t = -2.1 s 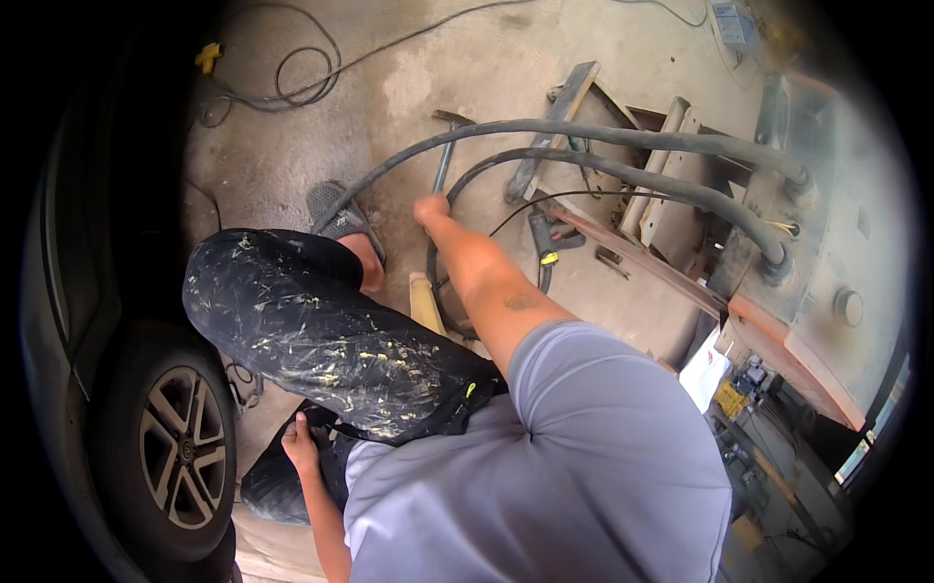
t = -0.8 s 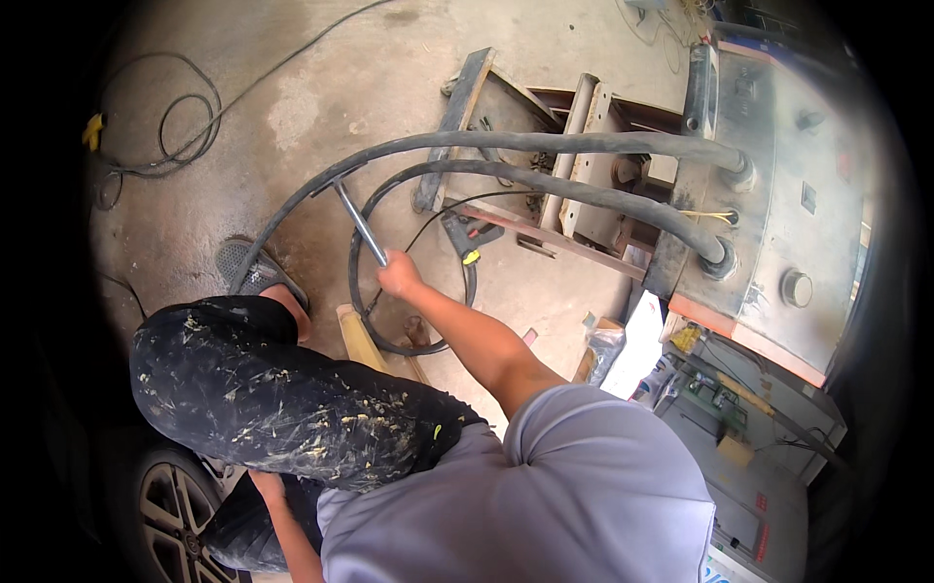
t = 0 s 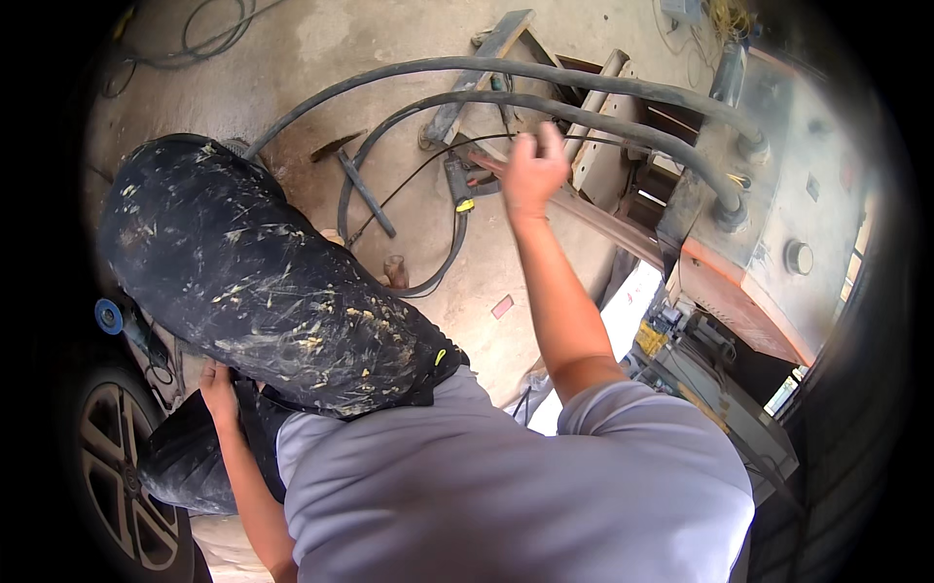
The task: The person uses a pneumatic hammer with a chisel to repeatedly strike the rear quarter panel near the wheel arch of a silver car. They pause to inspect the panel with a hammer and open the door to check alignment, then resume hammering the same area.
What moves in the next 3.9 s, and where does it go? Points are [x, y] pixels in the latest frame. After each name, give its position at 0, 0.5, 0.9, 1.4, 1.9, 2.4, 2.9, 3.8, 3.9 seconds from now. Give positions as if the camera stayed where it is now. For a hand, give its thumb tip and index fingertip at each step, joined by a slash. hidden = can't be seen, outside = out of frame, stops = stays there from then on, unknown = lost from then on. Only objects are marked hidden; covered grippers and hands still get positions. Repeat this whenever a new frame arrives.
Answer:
rusty metal clamp with hook: hidden hidden hidden hidden [627, 166] [509, 385] [231, 513] [246, 525] [235, 521]
left hand: [218, 356]/[227, 353] [218, 352]/[230, 358] [214, 370]/[223, 368] [217, 383]/[213, 373] [201, 342]/[212, 360] [457, 464]/[426, 435] [205, 536]/[209, 492] [232, 547]/[219, 519] [218, 542]/[207, 512]
right hand: [526, 137]/[529, 134] [643, 144]/[637, 153] [645, 146]/[637, 148] [642, 136]/[627, 142] [640, 164]/[625, 155] [562, 372]/[510, 366] unknown

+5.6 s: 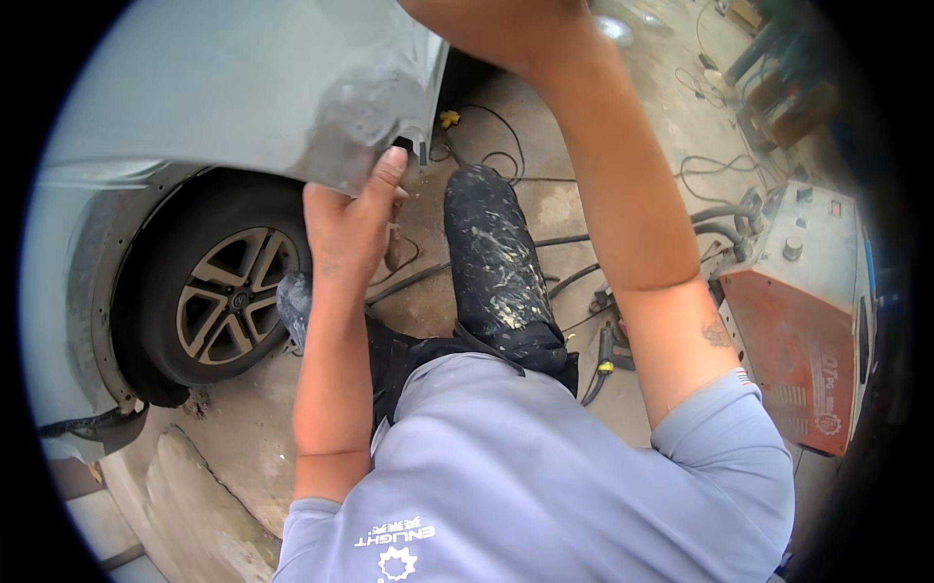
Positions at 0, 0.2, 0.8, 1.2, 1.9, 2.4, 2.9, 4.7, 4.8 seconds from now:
metal body hammer: [556, 300] [556, 300] [542, 307] [539, 311] [583, 310] [597, 254] [575, 287] [435, 213] [437, 199]
rusty metal clamp with hook: [397, 197] [428, 210] [435, 237] [445, 253] [439, 249] [416, 239] [421, 234] [425, 216] [420, 216]
silver rear car door: [270, 80] [419, 65] [370, 55] [319, 75] [268, 104] [253, 104] [267, 91] [326, 51] [323, 47]
left hand: [398, 154]/[387, 140] [430, 131]/[415, 116] [426, 168]/[393, 138] [437, 202]/[410, 168] [438, 222]/[413, 166] [426, 228]/[398, 162] [428, 222]/[399, 158] [429, 203]/[419, 169] [426, 204]/[416, 170]
right hand: outside [603, 210]/[610, 195] [535, 342]/[542, 340] [528, 331]/[529, 334] [580, 326]/[582, 326] [575, 280]/[573, 255] [555, 327]/[498, 281] [487, 248]/[470, 236] [491, 242]/[473, 232]

